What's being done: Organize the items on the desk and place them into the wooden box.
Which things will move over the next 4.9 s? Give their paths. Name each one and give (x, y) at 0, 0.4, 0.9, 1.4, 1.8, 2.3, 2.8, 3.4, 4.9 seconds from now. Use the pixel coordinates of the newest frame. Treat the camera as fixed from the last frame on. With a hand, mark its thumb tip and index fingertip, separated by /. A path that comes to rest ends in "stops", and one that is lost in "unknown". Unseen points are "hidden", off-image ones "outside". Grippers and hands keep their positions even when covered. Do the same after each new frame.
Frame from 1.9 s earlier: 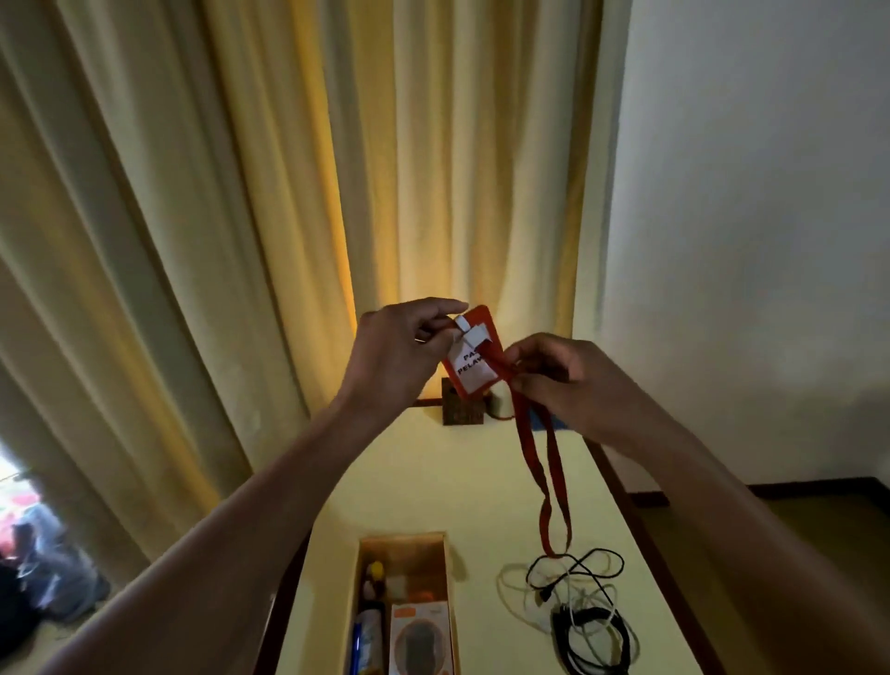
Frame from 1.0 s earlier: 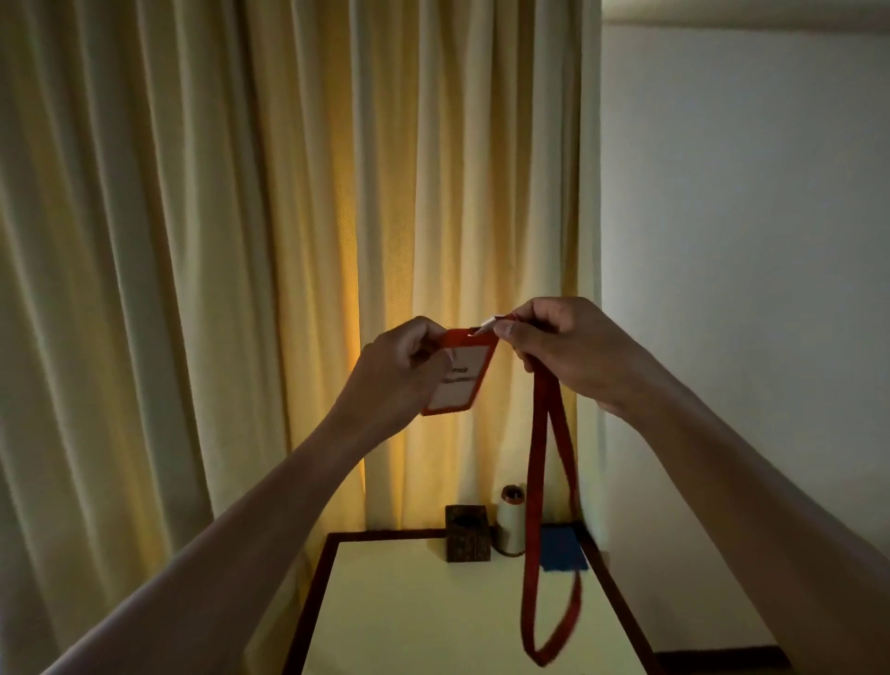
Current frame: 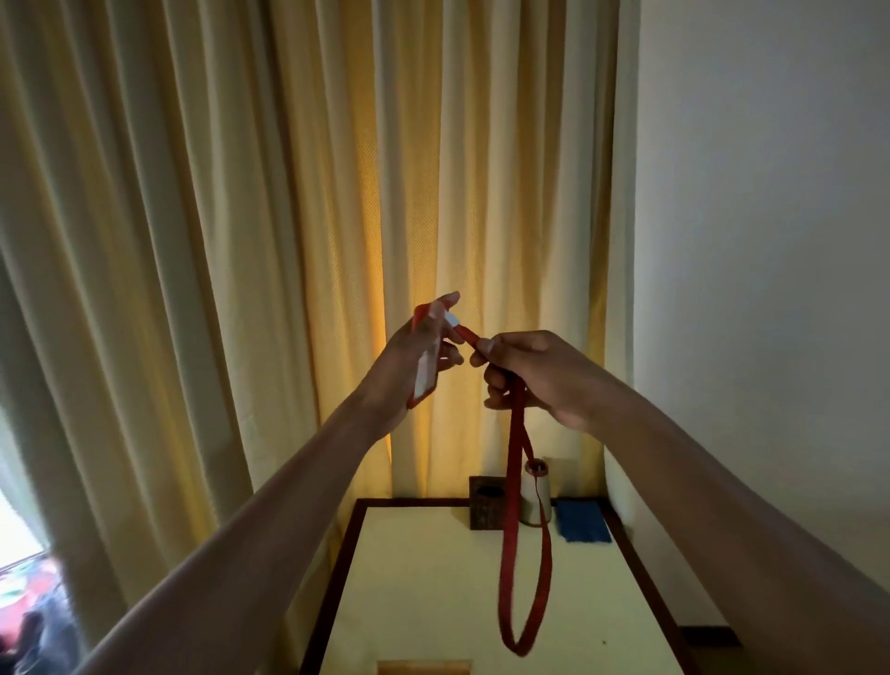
red badge holder with lanyard: (427, 356) (427, 363) (423, 368) (429, 374) (443, 385) (442, 401) (457, 457) (451, 505) (425, 474)
left hand: (444, 311)/(462, 302) (439, 323)/(454, 313) (430, 331)/(443, 317) (437, 337)/(449, 324) (447, 349)/(459, 333) (442, 369)/(454, 352) (468, 489)/(453, 365) (447, 536)/(460, 469) (445, 460)/(458, 439)
right hand: (483, 345)/(469, 366) (469, 415)/(446, 425) (472, 439)/(461, 453) (470, 454)/(449, 468) (469, 423)/(447, 428) (461, 443)/(450, 459) (483, 471)/(485, 492) (482, 505)/(486, 520) (464, 548)/(462, 556)

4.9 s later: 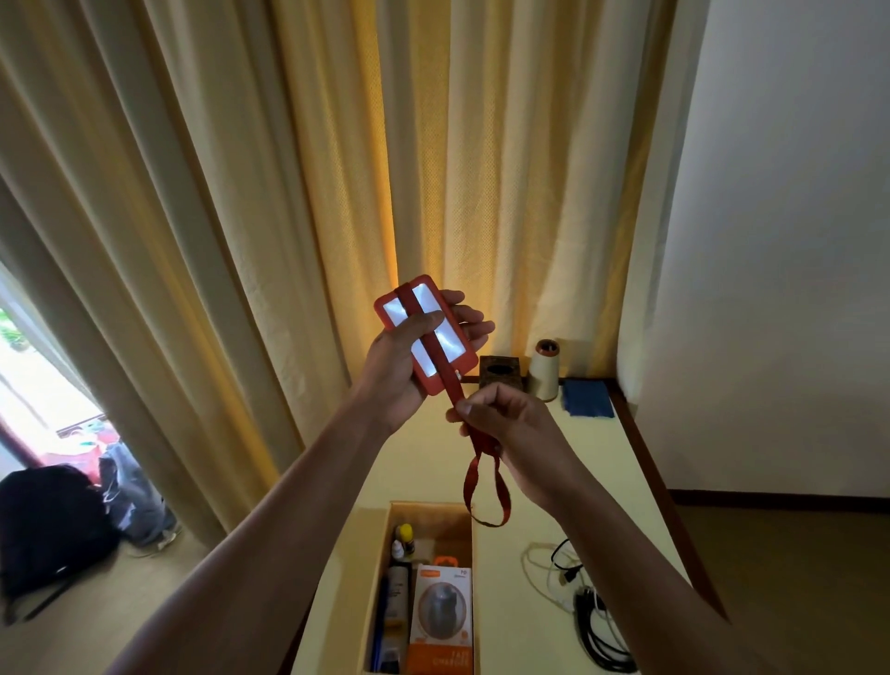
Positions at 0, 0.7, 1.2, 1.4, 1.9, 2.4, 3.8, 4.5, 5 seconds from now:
red badge holder with lanyard: (426, 335) (425, 364) (448, 376) (458, 396) (457, 391) (433, 392) (409, 366) (434, 388) (434, 394)
left hand: (446, 321)/(461, 301) (430, 338)/(443, 325) (440, 348)/(421, 342) (483, 428)/(445, 325) (484, 417)/(474, 377) (448, 360)/(456, 347) (404, 333)/(415, 318) (434, 357)/(450, 341) (430, 361)/(441, 344)
right hand: (464, 406)/(462, 413) (477, 405)/(457, 401) (485, 394)/(482, 407) (497, 394)/(496, 410) (505, 398)/(496, 415) (470, 412)/(459, 435) (494, 447)/(477, 453) (495, 399)/(471, 412) (473, 422)/(462, 428)

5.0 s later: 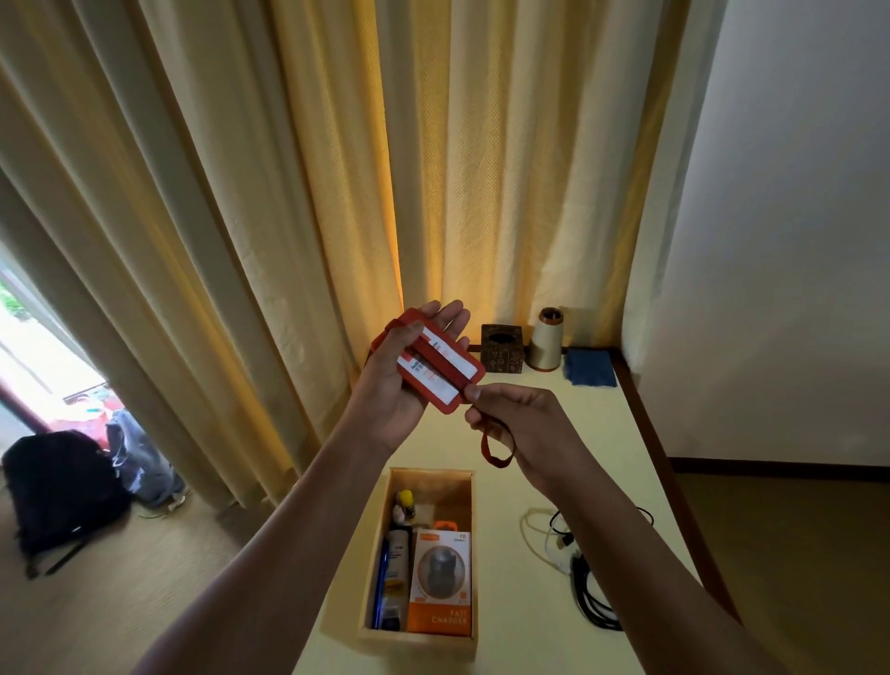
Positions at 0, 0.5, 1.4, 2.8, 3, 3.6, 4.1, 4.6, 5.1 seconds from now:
red badge holder with lanyard: (432, 362) (461, 404) (444, 391) (444, 475) (447, 485) (433, 506) (431, 509) (430, 517) (426, 518)
left hand: (428, 327)/(440, 310) (476, 447)/(484, 358) (452, 367)/(471, 356) (414, 473)/(423, 476) (391, 484)/(398, 496) (380, 544)/(380, 515) stops
right hand: (472, 391)/(461, 396) (486, 401)/(486, 416) (465, 397)/(459, 395) (465, 475)/(460, 475) (462, 476)/(465, 477) (440, 493)/(444, 497) (451, 491)/(451, 491) (432, 526)/(442, 528) (420, 518)/(435, 528)

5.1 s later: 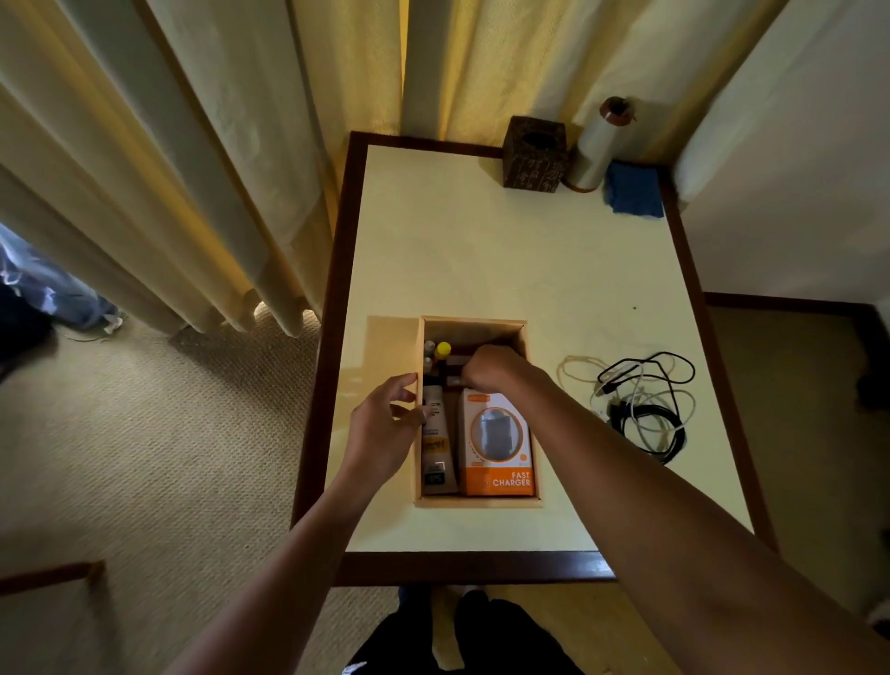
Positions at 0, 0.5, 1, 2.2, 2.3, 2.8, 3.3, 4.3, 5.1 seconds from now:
white charging cable: (633, 397) (633, 397) (629, 397) (624, 333) (614, 335) (533, 341) (569, 325) (718, 89) outside
thin black cable: (648, 372) (648, 372) (648, 372) (648, 383) (654, 383) (604, 375) (647, 352) hidden hidden
coiled thick black cable: (649, 430) (649, 430) (649, 430) (748, 470) (774, 475) outside stops
left hand: (425, 405)/(413, 370) (427, 403)/(412, 371) (426, 404)/(411, 378) (652, 307)/(691, 293) (644, 315)/(670, 298) (538, 314)/(540, 305) (585, 295)/(613, 299) (789, 121)/(811, 112) outside
right hand: (460, 373)/(475, 382) (609, 395)/(604, 387) (691, 415)/(671, 415) (661, 426)/(652, 390) (638, 427)/(627, 395) (649, 415)/(644, 413) (676, 364)/(665, 361) outside outside

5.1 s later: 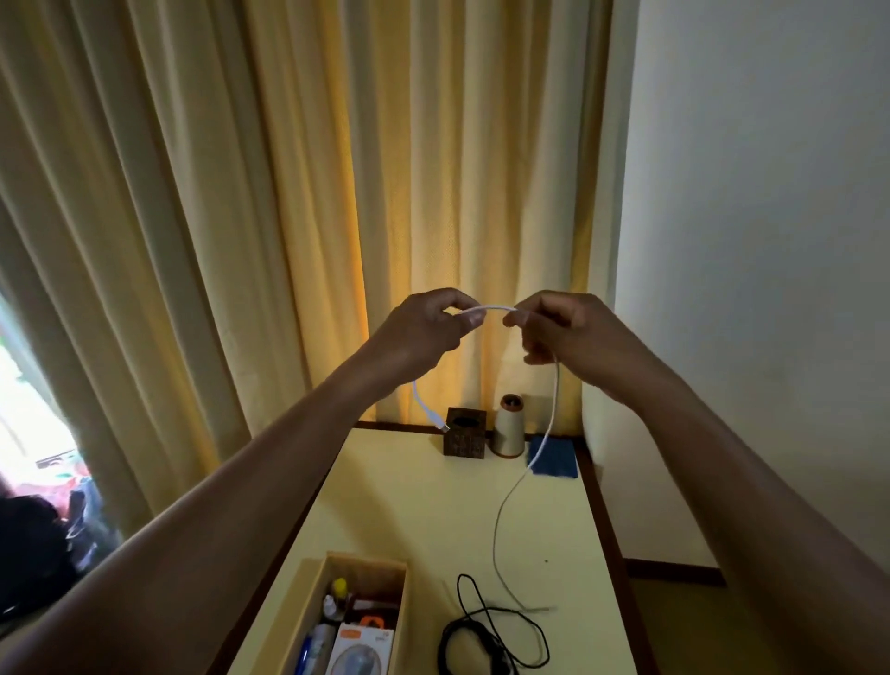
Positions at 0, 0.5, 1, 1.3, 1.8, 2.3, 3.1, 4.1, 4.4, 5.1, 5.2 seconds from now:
white charging cable: (535, 327) (523, 303) (471, 369) (488, 331) (491, 335) (425, 332) (432, 347) (422, 444) (421, 469) (390, 511) (395, 515)
thin black cable: (501, 617) (501, 617) (501, 617) (501, 617) (501, 617) (501, 617) (463, 536) (542, 600) (454, 567) (422, 619) (422, 619)
left hand: (482, 310)/(485, 321) (420, 279)/(446, 279) (442, 277)/(443, 254) (468, 333)/(485, 333) (462, 322)/(488, 335) (432, 298)/(441, 291) (421, 327)/(447, 337) (417, 434)/(413, 456) (420, 470)/(426, 490) (380, 496)/(394, 517) (391, 496)/(403, 519)
right hand: (517, 314)/(506, 321) (535, 303)/(518, 309) (482, 378)/(469, 377) (516, 309)/(502, 309) (520, 356)/(505, 359) (445, 384)/(431, 375) (473, 344)/(468, 354) (448, 451)/(441, 437) (445, 480)/(441, 485) (449, 587)/(455, 547) (418, 563)/(444, 508)

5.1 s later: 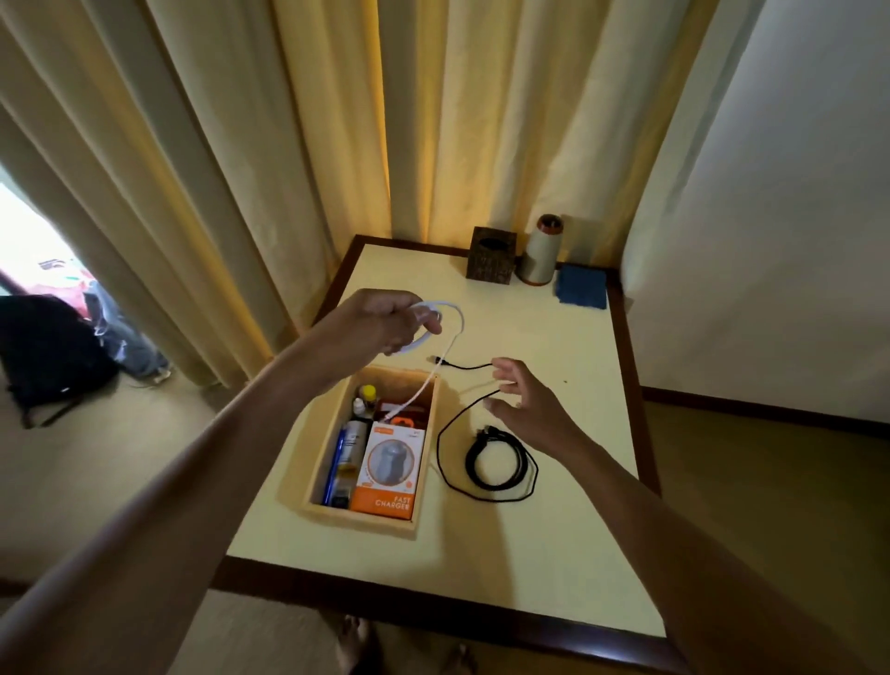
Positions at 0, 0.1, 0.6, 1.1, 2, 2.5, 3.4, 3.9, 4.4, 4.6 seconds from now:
white charging cable: (435, 324) (443, 329) (409, 231) (478, 245) (498, 268) (497, 287) (417, 330) (401, 369) (385, 404) (386, 406)
left hand: (424, 308)/(439, 331) (439, 308)/(451, 334) (389, 184)/(422, 189) (479, 246)/(479, 257) (472, 240)/(497, 256) (484, 249)/(482, 288) (394, 322)/(424, 332) (351, 404)/(349, 382) (331, 428)/(337, 402) (329, 430)/(336, 401)
right hand: (484, 400)/(490, 365) (458, 377)/(484, 327) (462, 352)/(454, 324) (537, 257)/(523, 270) (541, 268)/(539, 263) (525, 294)/(500, 290) (442, 349)/(434, 344) (414, 364)/(415, 346) (402, 393)/(401, 396) (401, 400)/(405, 400)

